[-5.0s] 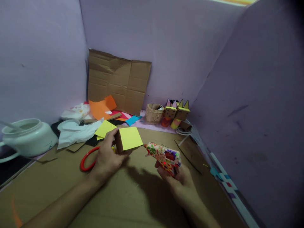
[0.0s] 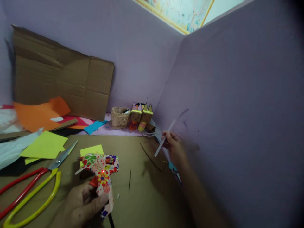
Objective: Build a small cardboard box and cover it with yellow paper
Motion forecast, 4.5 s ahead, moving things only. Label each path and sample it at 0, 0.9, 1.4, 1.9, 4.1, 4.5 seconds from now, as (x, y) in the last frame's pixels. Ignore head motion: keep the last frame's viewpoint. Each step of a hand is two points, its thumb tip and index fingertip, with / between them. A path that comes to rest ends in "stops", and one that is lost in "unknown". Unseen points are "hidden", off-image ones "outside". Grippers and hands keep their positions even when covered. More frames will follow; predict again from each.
floral-patterned hot glue gun: (102, 171) (101, 171) (103, 172) (107, 174) hidden (103, 171)
long translucent glue stick: (165, 137) (135, 168) (137, 170) (138, 173) (161, 157) (144, 166)
left hand: (113, 191)/(109, 197) (110, 192)/(108, 197) (112, 196)/(107, 203) (107, 200)/(104, 204) unknown
right hand: (166, 132)/(160, 134) (147, 170)/(136, 165) (143, 172)/(136, 169) (140, 175)/(134, 179) (181, 151)/(173, 152) (143, 170)/(134, 165)

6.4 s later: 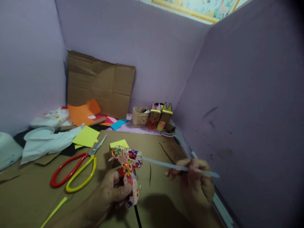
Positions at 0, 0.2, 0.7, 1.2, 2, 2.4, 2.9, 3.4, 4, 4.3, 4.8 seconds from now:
floral-patterned hot glue gun: (128, 162) (129, 163) (129, 166) (127, 162) (129, 168) (129, 172) (127, 172) (126, 174) (136, 172) (148, 165) (153, 160)
long translucent glue stick: (181, 168) (178, 163) (166, 166) (167, 165) (161, 171) (165, 180) (166, 176) (167, 180) (168, 181) (190, 181) (195, 175)
left hand: (135, 186)/(134, 187) (137, 187)/(134, 194) (135, 190)/(133, 199) (135, 188)/(133, 196) (136, 191)/(131, 198) (135, 184)/(134, 186) (135, 186)/(139, 177) (134, 191)/(140, 180) (137, 184)/(138, 193) (126, 169)/(121, 186) (119, 167)/(114, 138)
right hand: (195, 168)/(189, 171) (188, 161)/(180, 162) (162, 163)/(159, 163) (163, 164)/(160, 160) (144, 162)/(143, 165) (142, 170)/(145, 167) (148, 166)/(145, 177) (146, 169)/(146, 181) (130, 193)/(126, 183) (142, 175)/(137, 171) (145, 172)/(140, 166)

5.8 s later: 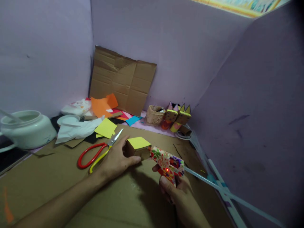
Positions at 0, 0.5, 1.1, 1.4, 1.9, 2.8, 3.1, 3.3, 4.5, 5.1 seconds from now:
small cardboard box with yellow paper top: (138, 148) (136, 143) (136, 143) (136, 143) (137, 143) (137, 144) (138, 144) (138, 144) (139, 158) (144, 162)
floral-patterned hot glue gun: (169, 164) (172, 163) (171, 165) (172, 165) (171, 165) (171, 167) (172, 167) (172, 166) (166, 154) (167, 156)
long translucent glue stick: (229, 195) (233, 197) (232, 199) (233, 199) (233, 201) (233, 201) (233, 201) (233, 201) (190, 158) (191, 165)
left hand: (140, 157)/(130, 136) (137, 155)/(129, 133) (136, 155)/(131, 134) (136, 155)/(131, 134) (136, 156)/(131, 134) (135, 155)/(131, 134) (134, 155)/(131, 134) (135, 155)/(131, 134) (131, 166)/(135, 142) (134, 171)/(140, 146)
right hand: (160, 174)/(154, 169) (163, 173)/(158, 170) (163, 173)/(160, 175) (164, 173)/(161, 175) (164, 174)/(162, 173) (163, 176)/(162, 172) (163, 176)/(162, 170) (163, 176)/(162, 168) (166, 157)/(169, 170) (153, 177)/(154, 159)

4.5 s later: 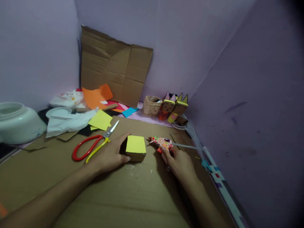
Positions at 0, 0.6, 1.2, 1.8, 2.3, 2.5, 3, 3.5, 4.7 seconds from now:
small cardboard box with yellow paper top: (136, 148) (139, 152) (141, 154) (142, 153) (144, 154) (144, 154) (144, 157) stops
long translucent glue stick: (186, 146) (187, 153) stops
left hand: (128, 156)/(131, 133) (131, 161)/(137, 137) (133, 163)/(140, 140) (136, 162)/(142, 141) (138, 163)/(141, 142) (139, 164)/(143, 143) (143, 162)/(141, 142) (145, 161)/(142, 144) (145, 162)/(143, 146)
right hand: (163, 146)/(166, 158) (149, 165)/(150, 149) (151, 165)/(148, 159) (152, 161)/(149, 157) (153, 161)/(151, 151) (151, 162)/(150, 146) (152, 162)/(151, 149) stops

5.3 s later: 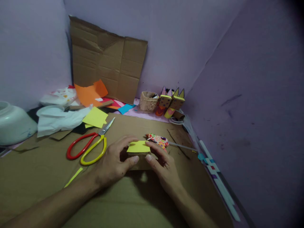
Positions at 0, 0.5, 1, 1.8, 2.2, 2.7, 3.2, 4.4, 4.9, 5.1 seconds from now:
small cardboard box with yellow paper top: (139, 154) (141, 156) (142, 156) (142, 156) (145, 149) (146, 148) (148, 148) (135, 140) (139, 147) (140, 149)
left hand: (138, 157)/(140, 141) (137, 160)/(141, 151) (138, 159)/(150, 152) (139, 160)/(152, 155) (140, 156)/(136, 134) (140, 158)/(136, 132) (139, 159)/(139, 135) (138, 150)/(124, 129) (132, 158)/(130, 129) (127, 155)/(131, 131)
right hand: (147, 156)/(145, 144) (149, 158)/(146, 147) (149, 159)/(146, 146) (150, 159)/(146, 147) (155, 154)/(153, 143) (156, 154)/(154, 143) (154, 156)/(153, 138) (143, 161)/(156, 137) (146, 160)/(155, 139) (147, 160)/(155, 139)

